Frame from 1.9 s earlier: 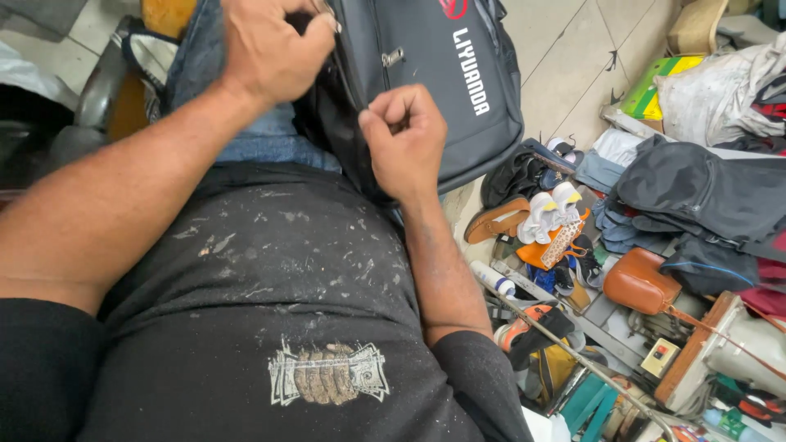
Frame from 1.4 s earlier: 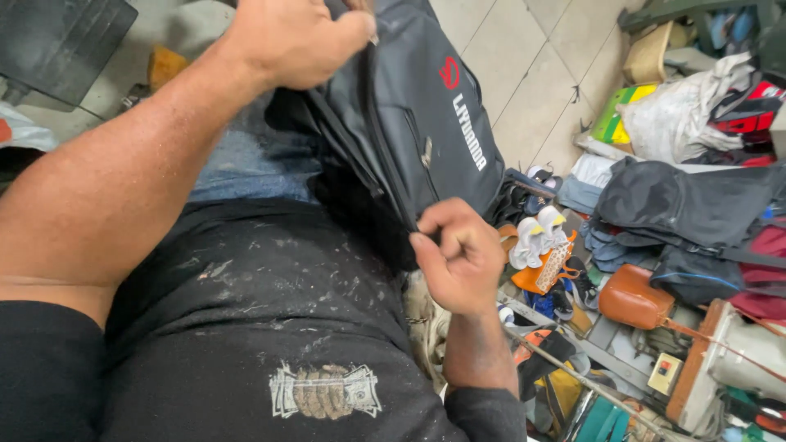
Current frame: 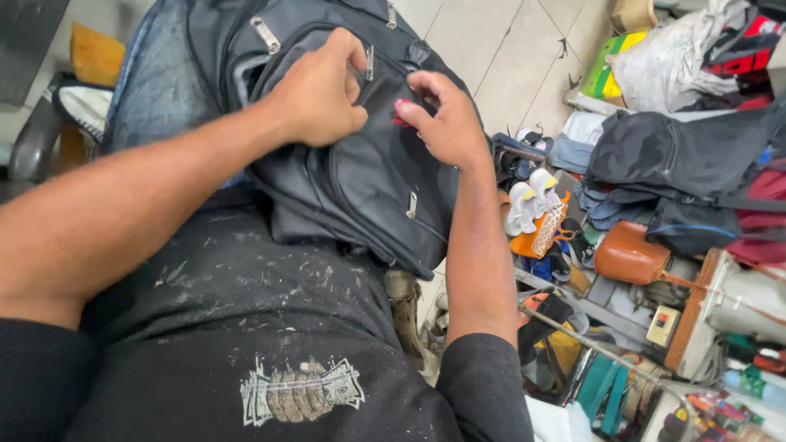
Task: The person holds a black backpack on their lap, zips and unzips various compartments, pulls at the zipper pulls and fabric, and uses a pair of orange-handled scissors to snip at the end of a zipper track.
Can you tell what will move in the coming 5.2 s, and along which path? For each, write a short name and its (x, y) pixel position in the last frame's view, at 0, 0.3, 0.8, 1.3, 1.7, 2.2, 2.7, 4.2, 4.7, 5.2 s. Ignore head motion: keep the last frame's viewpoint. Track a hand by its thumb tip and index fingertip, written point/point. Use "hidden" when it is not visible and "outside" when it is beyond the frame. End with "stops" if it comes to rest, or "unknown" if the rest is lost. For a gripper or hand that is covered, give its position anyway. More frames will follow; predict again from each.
black backpack: (350, 135) (348, 135) (378, 120) (368, 122) (348, 131) (349, 124) (346, 122) (348, 113) (354, 117) (344, 106)
left hand: (352, 114)/(354, 71) (379, 150)/(388, 105) (360, 119)/(349, 100) (355, 214)/(315, 234) (365, 217)/(337, 229) (359, 197)/(320, 214) (348, 180)/(323, 169) (334, 155)/(303, 121) (346, 156)/(311, 119) (334, 166)/(310, 139)
right hand: (403, 108)/(406, 82) (397, 85)/(401, 55) (528, 80)/(550, 74) (580, 92)/(597, 92) (477, 127)/(487, 151) (532, 89)/(558, 90) (445, 142)/(489, 120) (544, 77)/(569, 90) (359, 144)/(387, 74) (492, 45)/(491, 58)

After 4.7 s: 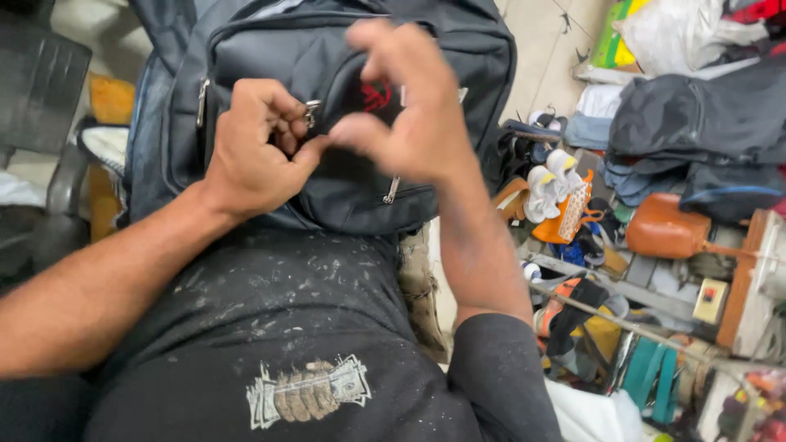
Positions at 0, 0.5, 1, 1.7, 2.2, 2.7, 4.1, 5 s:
black backpack: (332, 98) (323, 91) (334, 62) (332, 98) (336, 82) (339, 86) (319, 94) (306, 95)
left hand: (329, 137)/(289, 104) (320, 150)/(291, 123) (284, 108)/(252, 98) (258, 150)/(226, 146) (374, 156)/(375, 124) (386, 134)/(376, 136) (269, 126)/(238, 121) (258, 174)/(249, 114)
right hand: (331, 119)/(351, 48) (465, 13)/(465, 26) (512, 28)/(529, 13) (428, 168)/(448, 195) (404, 177)/(419, 212) (432, 180)/(451, 210) (441, 31)/(469, 29) (300, 43)/(309, 39)

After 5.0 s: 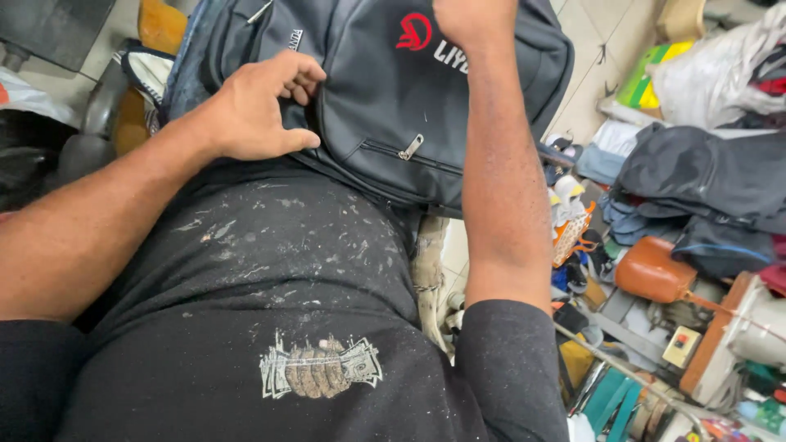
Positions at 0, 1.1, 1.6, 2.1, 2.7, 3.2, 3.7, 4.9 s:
black backpack: (381, 74) (411, 117) (426, 108) (420, 99) (423, 85) (419, 92) (427, 100) (416, 111)
left hand: (315, 142)/(319, 81) (340, 104)/(339, 105) unknown
right hand: (387, 21)/(401, 18) (395, 115)/(398, 116) (444, 166)/(456, 162) (436, 156)/(447, 158) (429, 155)/(440, 152) (401, 169)/(407, 170) (417, 147)/(441, 126) (404, 166)/(406, 169)

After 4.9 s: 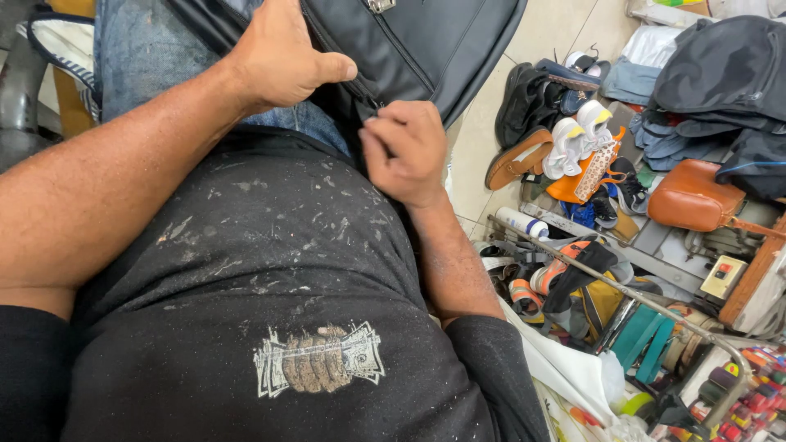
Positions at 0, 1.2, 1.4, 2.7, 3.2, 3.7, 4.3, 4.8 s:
black backpack: (375, 49) outside outside (394, 54) (406, 59) (405, 65) outside outside
left hand: (354, 68)/(323, 32) (359, 83)/(299, 12) (321, 64)/(312, 17) (297, 49)/(262, 24) (329, 78)/(334, 45) (388, 93)/(323, 86) (431, 26)/outside outside
right hand: (368, 122)/(370, 126) outside (293, 19)/(298, 3) (407, 129)/(420, 126) (392, 122)/(409, 95) (415, 117)/(409, 126) (460, 66)/(481, 67) (578, 46)/(559, 40)

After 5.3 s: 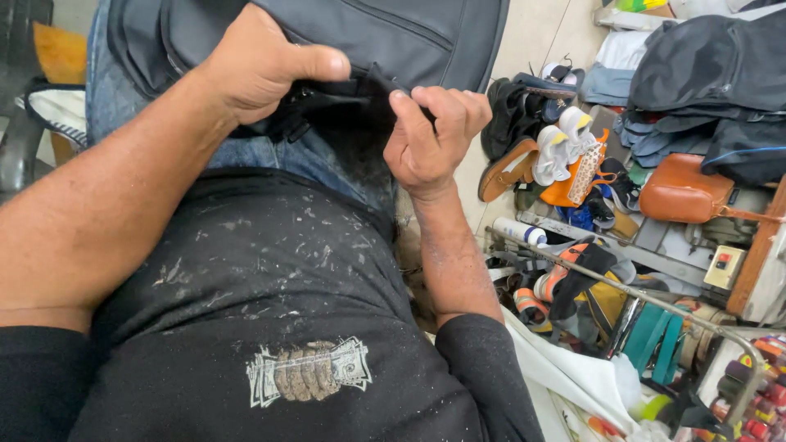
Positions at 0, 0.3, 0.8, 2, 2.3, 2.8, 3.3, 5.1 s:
left hand: (352, 70)/(351, 25) (356, 75)/(341, 60) (349, 72)/(351, 49) (358, 96)/(356, 44) (356, 101)/(356, 55) (352, 101)/(351, 45) (354, 104)/(353, 66) (321, 129)/(329, 110)
right hand: (416, 101)/(397, 96) (392, 98)/(390, 89) (404, 101)/(380, 100) (409, 110)/(380, 110) (403, 109)/(383, 110) (393, 110)/(387, 108) (376, 112)/(386, 103) (549, 22)/(559, 9)

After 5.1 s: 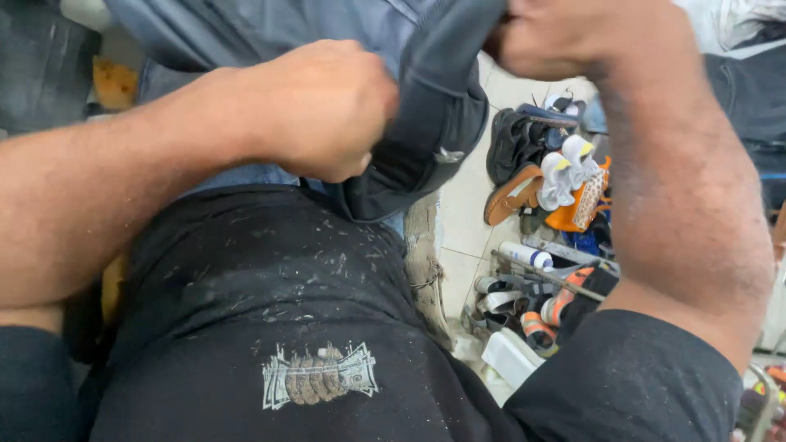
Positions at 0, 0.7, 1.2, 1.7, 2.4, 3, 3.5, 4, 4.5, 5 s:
black backpack: (356, 61) (394, 148) (379, 143) (374, 130) (351, 127) (347, 127) (346, 130) (356, 136) stops
left hand: (347, 145)/(354, 129) (335, 154)/(330, 173) (326, 129)/(329, 141) (353, 142)/(336, 155) (322, 148)/(308, 167) (323, 162)/(305, 179) (301, 156)/(293, 173) (327, 163)/(348, 167) (312, 159)/(330, 159) (311, 147)/(331, 149)
right hand: (548, 56)/(556, 45) (416, 295)/(433, 303) (387, 310)/(401, 307) (405, 184)/(399, 139) (368, 169)/(387, 175) (379, 175)/(356, 167) (377, 171)/(370, 180) (375, 170)/(366, 182) (369, 173)/(344, 176) (370, 166)/(351, 161)

